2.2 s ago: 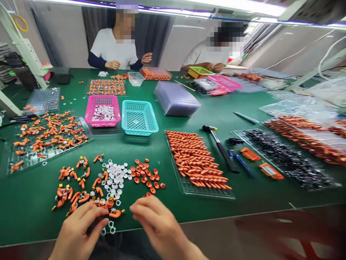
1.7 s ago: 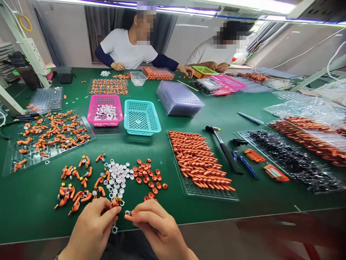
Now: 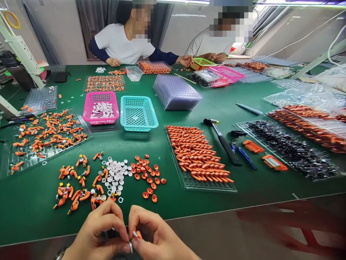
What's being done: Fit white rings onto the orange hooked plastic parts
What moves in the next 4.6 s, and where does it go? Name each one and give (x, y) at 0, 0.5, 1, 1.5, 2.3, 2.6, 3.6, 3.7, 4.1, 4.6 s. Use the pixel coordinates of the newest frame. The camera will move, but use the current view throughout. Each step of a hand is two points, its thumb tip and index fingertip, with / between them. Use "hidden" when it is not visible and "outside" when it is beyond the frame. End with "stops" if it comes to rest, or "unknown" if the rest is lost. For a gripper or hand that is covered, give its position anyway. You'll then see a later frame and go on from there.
orange hooked plastic part: (138, 235) (138, 229) (147, 209) (149, 209) (141, 218) (141, 219) (153, 227) (161, 227) (177, 210) (159, 214)
white round plastic insert: hidden hidden hidden hidden (129, 217) (130, 218) (144, 225) (151, 226) (171, 210) (151, 214)
orange round cap: (145, 195) (145, 195) (145, 195) (145, 195) (145, 195) (145, 195) (145, 195) (145, 195) (150, 188) (146, 209)
left hand: (133, 242)/(128, 248) (117, 237)/(123, 246) (119, 180)/(123, 184) (125, 189)/(127, 194) (132, 221)/(135, 214) (131, 222)/(135, 218) (145, 228)/(138, 224) (151, 225)/(146, 220) (146, 189)/(154, 195) (153, 210)/(150, 209)
right hand: (127, 244)/(134, 243) (140, 225)/(140, 231) (145, 207)/(145, 212) (143, 207)/(145, 213) (132, 216)/(136, 223) (133, 217)/(137, 224) (149, 228)/(145, 233) (157, 225)/(152, 232) (177, 207)/(171, 211) (153, 212)/(152, 215)

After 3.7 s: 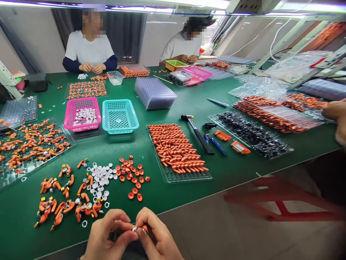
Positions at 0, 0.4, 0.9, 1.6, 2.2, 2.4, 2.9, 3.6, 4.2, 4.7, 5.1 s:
orange hooked plastic part: (144, 228) (158, 208) (141, 215) (138, 215) (134, 215) (134, 217) (133, 218) (128, 221) (124, 221) (120, 218) (115, 221)
white round plastic insert: (135, 229) (152, 209) (133, 217) (128, 215) (123, 215) (123, 217) hidden hidden (117, 218) (115, 218) hidden
orange round cap: (131, 195) (135, 190) (129, 212) (124, 213) (122, 214) (122, 216) (122, 220) (119, 219) (117, 218) (115, 218) (114, 221)
left hand: (134, 228)/(129, 223) (130, 192)/(139, 196) (134, 212)/(132, 212) (127, 219)/(127, 210) (123, 217)/(126, 213) (123, 219)/(126, 216) (125, 224)/(125, 219) (119, 224)/(125, 220) (116, 222)/(119, 213) (117, 223)/(116, 213) (117, 227)/(116, 220)
right hand: (139, 227)/(137, 234) (156, 205)/(153, 210) (135, 214)/(135, 218) (130, 212)/(133, 220) (128, 213)/(130, 222) (128, 213)/(130, 223) (127, 218)/(129, 225) (119, 222)/(126, 224) (120, 218)/(120, 219) (124, 220)/(118, 220) (123, 220)/(113, 219)

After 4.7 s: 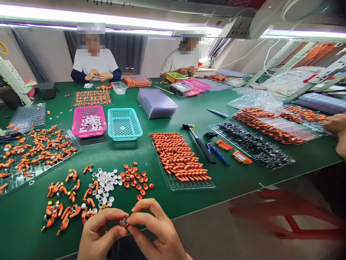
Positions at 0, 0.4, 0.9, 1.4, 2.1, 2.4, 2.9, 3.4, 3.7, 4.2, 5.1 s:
orange hooked plastic part: (129, 222) (124, 225) (128, 231) (135, 244) (139, 251) (141, 247) (139, 245) (136, 246) (134, 243) (135, 243) (129, 229)
orange round cap: (123, 222) (122, 225) (126, 229) (136, 237) (136, 236) (137, 234) (134, 229) (132, 229) (131, 226) (132, 227) (124, 220)
left hand: (125, 228)/(124, 218) (126, 231)/(124, 223) (129, 233)/(129, 227) (132, 241)/(132, 240) (124, 235)/(131, 238) (123, 233)/(131, 235) (120, 231)/(131, 231) (119, 230)/(130, 229) (115, 227)/(128, 227) (116, 228)/(127, 228) (125, 237)/(137, 237)
right hand: (132, 224)/(127, 224) (131, 225)/(122, 222) (132, 230)/(129, 225) (136, 238)/(134, 233) (139, 234)/(134, 232) (143, 237)/(134, 229) (140, 229)/(134, 225) (138, 230)/(133, 225) (136, 227)/(132, 224) (136, 228)/(133, 224) (132, 244)/(134, 230)

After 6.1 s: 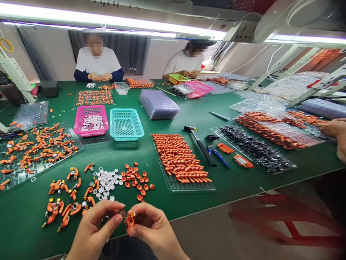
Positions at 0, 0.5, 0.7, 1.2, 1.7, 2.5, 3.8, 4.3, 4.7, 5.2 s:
orange round cap: (122, 214) (125, 210) (126, 211) (128, 215) (130, 219) (128, 221) hidden hidden hidden hidden
left hand: (121, 216)/(123, 209) (122, 211)/(127, 210) (125, 216)/(130, 210) (128, 226)/(131, 228) (127, 225)/(130, 227) (127, 222)/(123, 228) (120, 224)/(129, 217) (118, 226)/(126, 218) (116, 220)/(122, 216) (115, 217)/(123, 214)
right hand: (126, 236)/(130, 219) (126, 232)/(131, 224) (125, 226)/(130, 223) (125, 236)/(134, 215) (127, 224)/(134, 222) (125, 225)/(128, 222) (132, 223)/(127, 221) (129, 220)/(126, 222) (128, 227)/(123, 218) (126, 230)/(122, 218)

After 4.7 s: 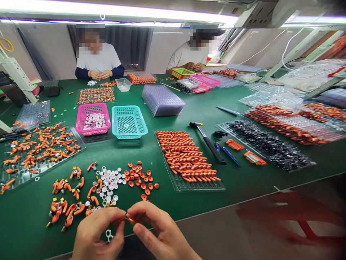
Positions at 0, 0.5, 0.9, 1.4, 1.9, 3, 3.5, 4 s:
orange hooked plastic part: (130, 220) (129, 220) (127, 217) (130, 217) (128, 221) (127, 230) (127, 233) (127, 237)
orange round cap: hidden hidden hidden hidden (127, 220) (126, 230) (127, 233) (127, 236)
left hand: (119, 221)/(126, 217) (118, 218)/(127, 216) (118, 217)/(126, 215) (121, 221)/(130, 216) (125, 225)/(128, 222) (130, 229)/(122, 252) (130, 233)/(121, 255) (128, 238)/(123, 256)
right hand: (132, 229)/(126, 220) (130, 231)/(125, 219) (130, 226)/(125, 219) (130, 223)/(131, 218) (132, 224)/(130, 222) (134, 233)/(127, 233) (130, 237)/(129, 236) (131, 243)/(127, 240)

